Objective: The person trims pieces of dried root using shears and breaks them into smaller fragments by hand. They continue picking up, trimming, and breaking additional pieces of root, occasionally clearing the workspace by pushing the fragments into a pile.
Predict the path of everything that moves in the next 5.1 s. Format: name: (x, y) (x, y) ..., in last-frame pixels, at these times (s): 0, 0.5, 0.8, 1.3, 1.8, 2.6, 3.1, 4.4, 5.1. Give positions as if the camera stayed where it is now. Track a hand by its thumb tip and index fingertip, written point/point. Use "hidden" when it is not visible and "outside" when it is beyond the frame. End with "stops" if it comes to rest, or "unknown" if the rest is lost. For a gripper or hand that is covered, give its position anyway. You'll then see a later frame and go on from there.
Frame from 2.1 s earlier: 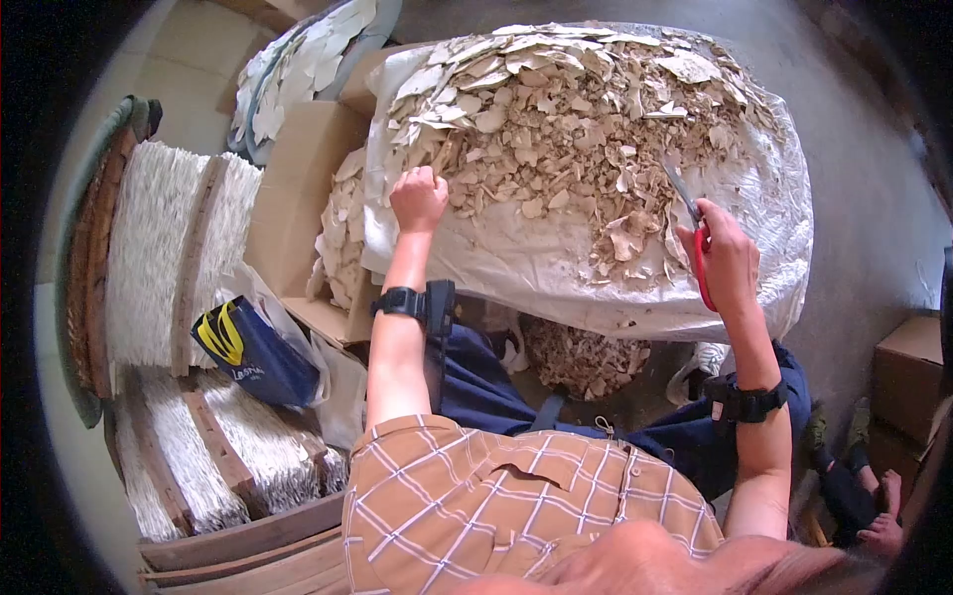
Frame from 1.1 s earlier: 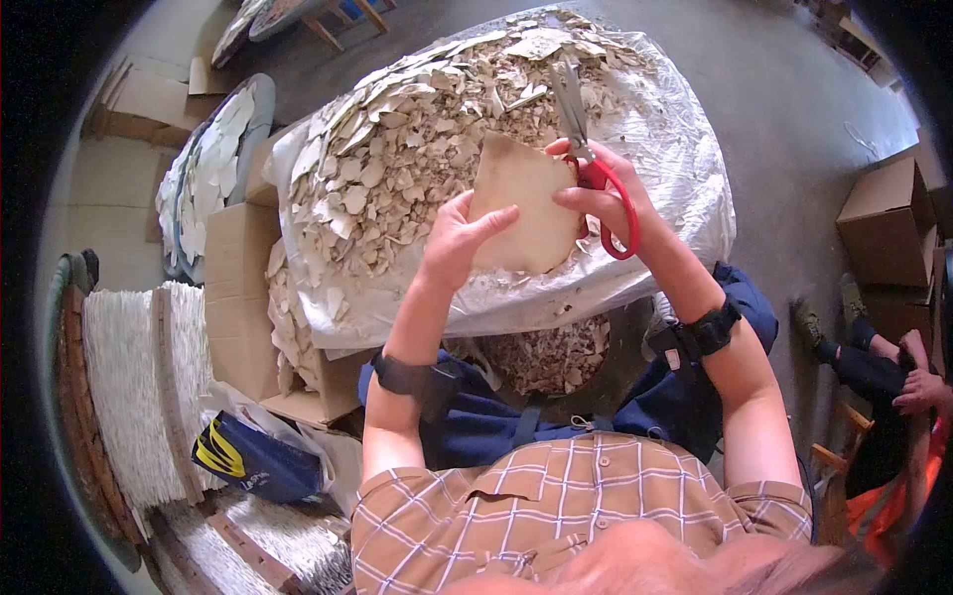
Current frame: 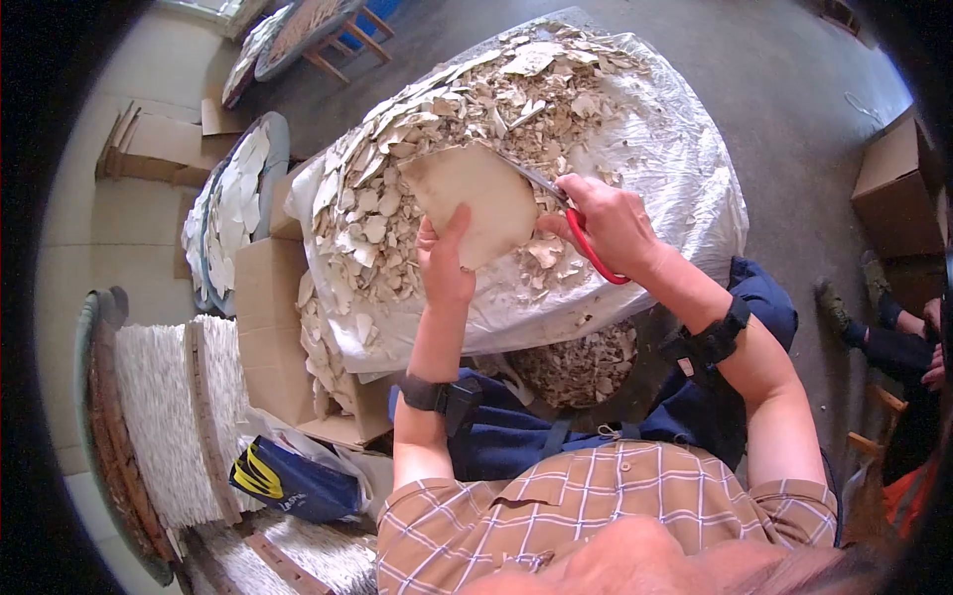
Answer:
red-handled shears: (567, 207) (566, 203) (568, 206) (565, 209) (560, 208) (569, 200) (547, 207) (560, 209) (556, 202)
large flat dried root slice: (474, 201) (467, 197) (468, 198) (471, 199) (469, 200) (478, 197) (448, 178) (460, 192) (442, 186)
right hand: (547, 226)/(565, 184) (541, 221)/(565, 185) (546, 227)/(562, 183) (547, 223)/(561, 191) (537, 226)/(558, 197) (538, 203)/(563, 192) (522, 224)/(544, 188) (538, 230)/(561, 194) (530, 216)/(553, 192)

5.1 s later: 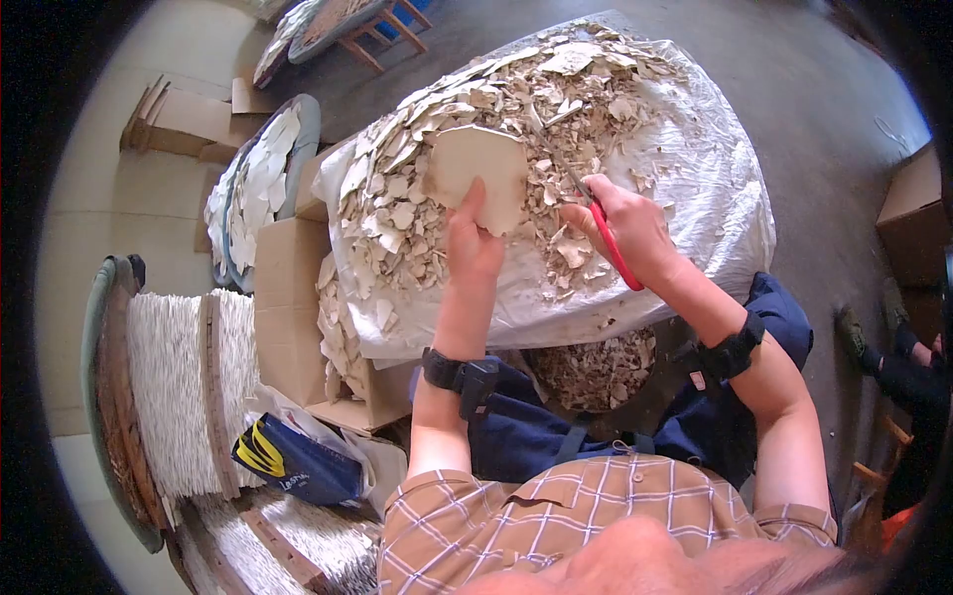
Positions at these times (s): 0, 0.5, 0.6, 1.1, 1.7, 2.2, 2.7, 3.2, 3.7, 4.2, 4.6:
red-handled shears: (591, 201) (587, 208) (589, 207) (577, 217) (574, 248) (581, 262) (581, 223) (605, 194) (602, 230) (591, 213) (589, 214)
large flat dried root slice: (476, 176) (487, 174) (491, 175) (477, 160) (471, 182) (480, 191) (427, 162) (505, 181) (511, 231) (492, 185) (485, 189)
left hand: (476, 182)/(470, 165) (485, 180)/(480, 167) (485, 179)/(484, 164) (480, 174)/(467, 162) (449, 177)/(450, 168) (460, 185)/(461, 175) (416, 170)/(416, 165) (495, 190)/(492, 173) (499, 238)/(502, 220) (482, 193)/(471, 184) (476, 185)/(469, 179)
right hand: (564, 212)/(589, 190) (561, 220)/(590, 204) (560, 216)/(587, 205) (556, 227)/(578, 206) (564, 264)/(583, 269) (566, 284)/(596, 271) (559, 241)/(581, 216) (582, 209)/(605, 177) (584, 253)/(596, 217) (566, 221)/(587, 212) (563, 223)/(589, 214)

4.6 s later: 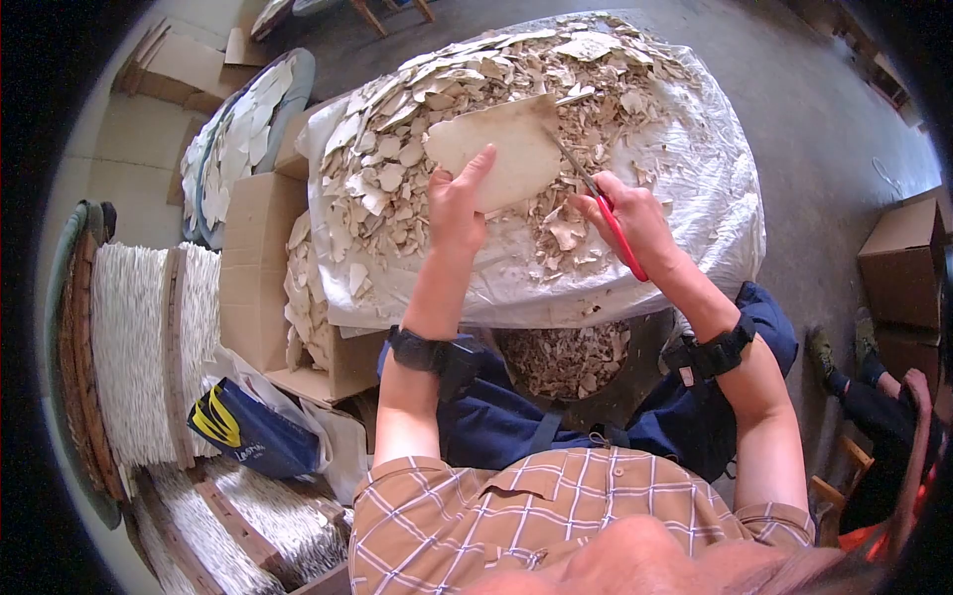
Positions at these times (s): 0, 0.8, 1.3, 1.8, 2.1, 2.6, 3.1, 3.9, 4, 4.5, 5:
red-handled shears: (599, 196) (605, 197) (631, 165) (623, 161) (616, 171) (609, 185) (596, 211) (587, 238) (587, 237) (585, 215) (588, 219)
large flat dried root slice: (496, 155) (498, 158) (507, 171) (525, 180) (490, 151) (463, 149) (492, 200) (474, 225) (474, 223) (472, 162) (488, 166)
left hand: (488, 149)/(480, 142) (490, 156)/(486, 141) (495, 164)/(491, 146) (520, 197)/(524, 182) (468, 171)/(490, 145) (455, 146)/(446, 143) (477, 181)/(479, 170) (471, 202)/(478, 189) (470, 202)/(477, 189) (463, 177)/(476, 164) (491, 186)/(500, 172)
right hand: (573, 201)/(597, 196) (579, 204)/(602, 191) (591, 182)/(604, 164) (611, 165)/(623, 143) (589, 175)/(603, 164) (582, 187)/(602, 194) (574, 220)/(591, 196) (571, 259)/(586, 231) (570, 256)/(585, 230) (575, 221)/(584, 242) (577, 224)/(591, 247)

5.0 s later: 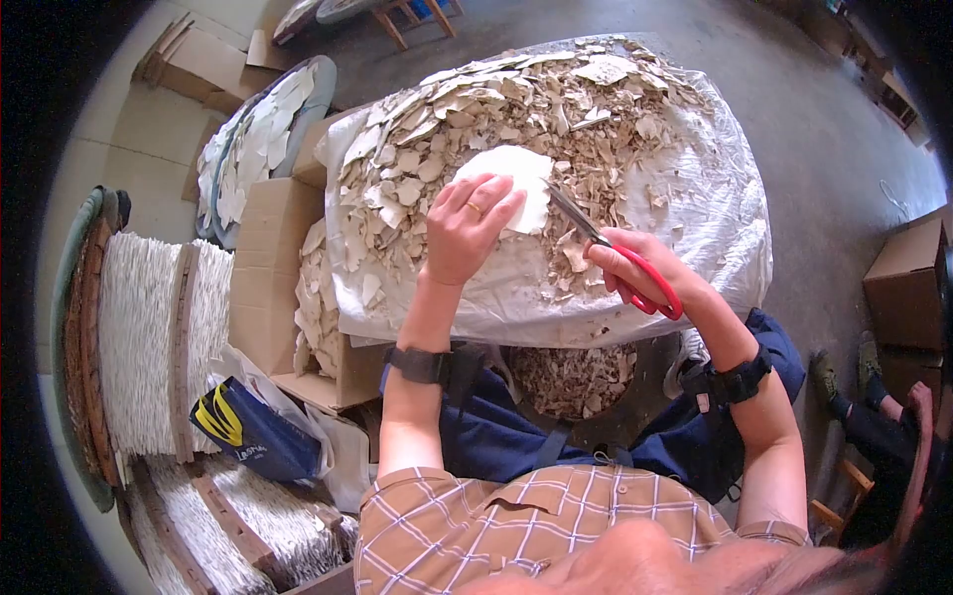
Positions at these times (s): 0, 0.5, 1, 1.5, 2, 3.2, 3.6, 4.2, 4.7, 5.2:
red-handled shears: (602, 242) (611, 245) (623, 224) (614, 245) (608, 252) (601, 243) (620, 227) (605, 244) (620, 239) (606, 242)
large flat dried root slice: (508, 187) (505, 187) (509, 197) (504, 228) (495, 232) (519, 187) (508, 193) (496, 186) (511, 209) (505, 256)
left hand: (510, 207)/(519, 194) (502, 207)/(520, 194) (494, 175)/(492, 166) (504, 207)/(507, 192) (490, 207)/(493, 191) (520, 204)/(529, 194) (486, 172)/(485, 163) (465, 170)/(464, 165) (488, 188)/(488, 178) (509, 228)/(513, 224)
right hand: (591, 248)/(603, 270) (592, 256)/(609, 260) (601, 232)/(622, 216) (603, 261)/(613, 234) (587, 269)/(606, 251) (585, 248)/(605, 272) (596, 230)/(612, 236) (584, 254)/(602, 233) (592, 245)/(614, 231) (588, 255)/(601, 226)

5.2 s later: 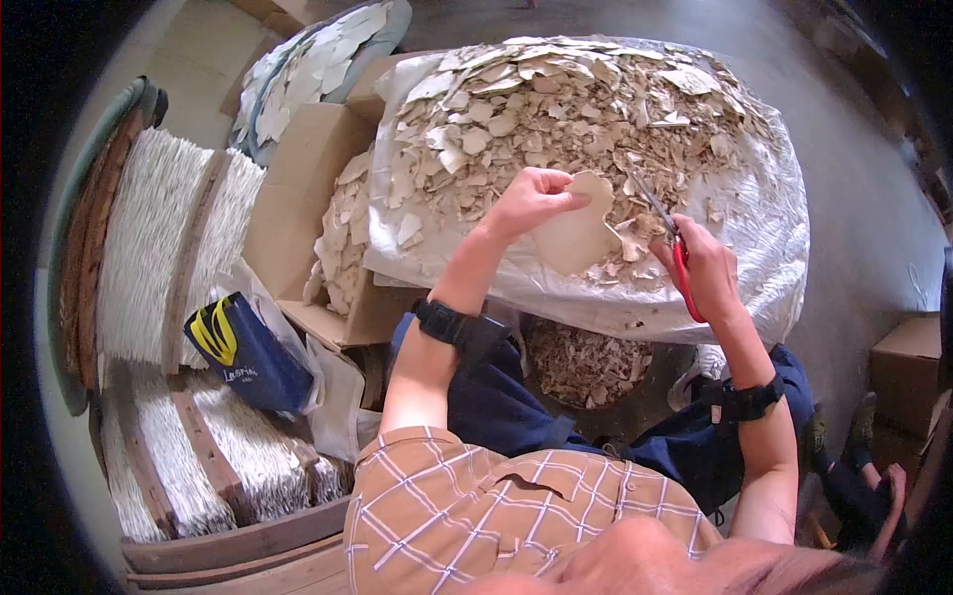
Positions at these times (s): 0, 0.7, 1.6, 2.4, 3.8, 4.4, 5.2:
red-handled shears: (675, 238) (656, 256) (662, 266) (699, 240) (756, 236) (759, 263) (758, 273)
large flat dried root slice: (576, 225) (569, 251) (567, 255) (523, 173) hidden hidden hidden
left hand: (588, 198)/(590, 197) (590, 234)/(585, 232) (597, 246)/(583, 241) (501, 148)/(501, 149) (664, 224)/(671, 191) (586, 216)/(585, 185) (566, 212)/(572, 201)
right hand: (656, 246)/(673, 222) (644, 279)/(657, 245) (652, 291)/(663, 258) (679, 242)/(700, 230) (738, 234)/(757, 236) (749, 271)/(766, 258) (749, 288)/(768, 272)

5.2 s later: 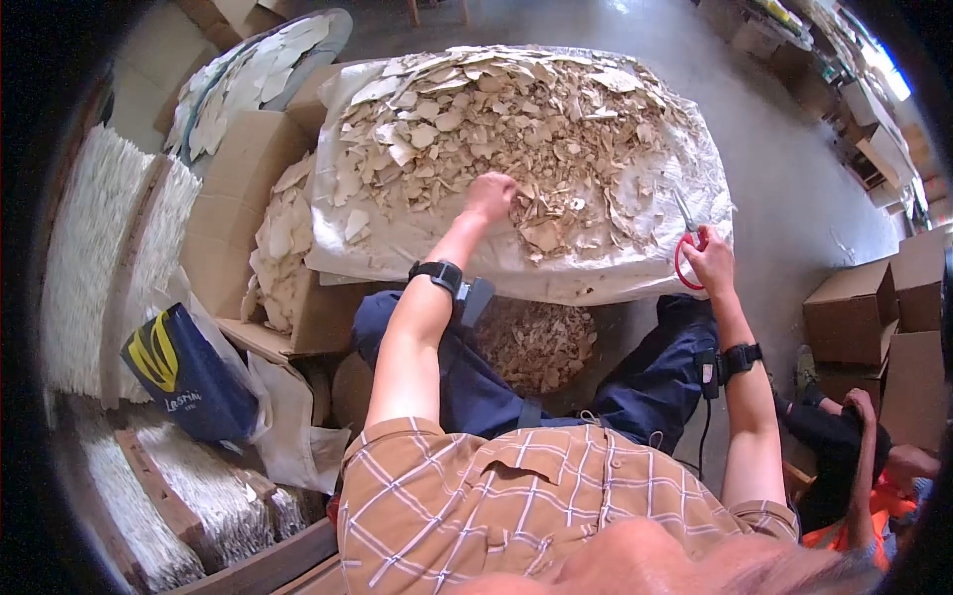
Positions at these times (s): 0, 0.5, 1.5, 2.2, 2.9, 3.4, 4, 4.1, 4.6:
red-handled shears: (691, 231) (671, 218) (682, 209) stops
small dried root chip: hidden (510, 174) (527, 192) (512, 184) (504, 178) (508, 201) (518, 237) stops
bunch of brown root trimmings: (546, 231) (546, 231) (546, 231) (539, 237) (534, 258) (541, 263) (546, 268) (547, 271) (539, 309)
left hand: (511, 196)/(516, 186) (502, 171)/(503, 166) (524, 191)/(523, 186) (512, 189)/(513, 184) (503, 185)/(503, 179) (503, 201)/(503, 198) (513, 236)/(514, 234) (515, 237)/(517, 235) (514, 229)/(515, 227)
right hand: (686, 244)/(699, 229) (670, 224)/(680, 211) (683, 217)/(692, 206) (541, 221)/(560, 183) (525, 249)/(527, 229) (543, 258)/(547, 225) (555, 271)/(561, 238) (557, 276)/(560, 246) (551, 315)/(541, 300)

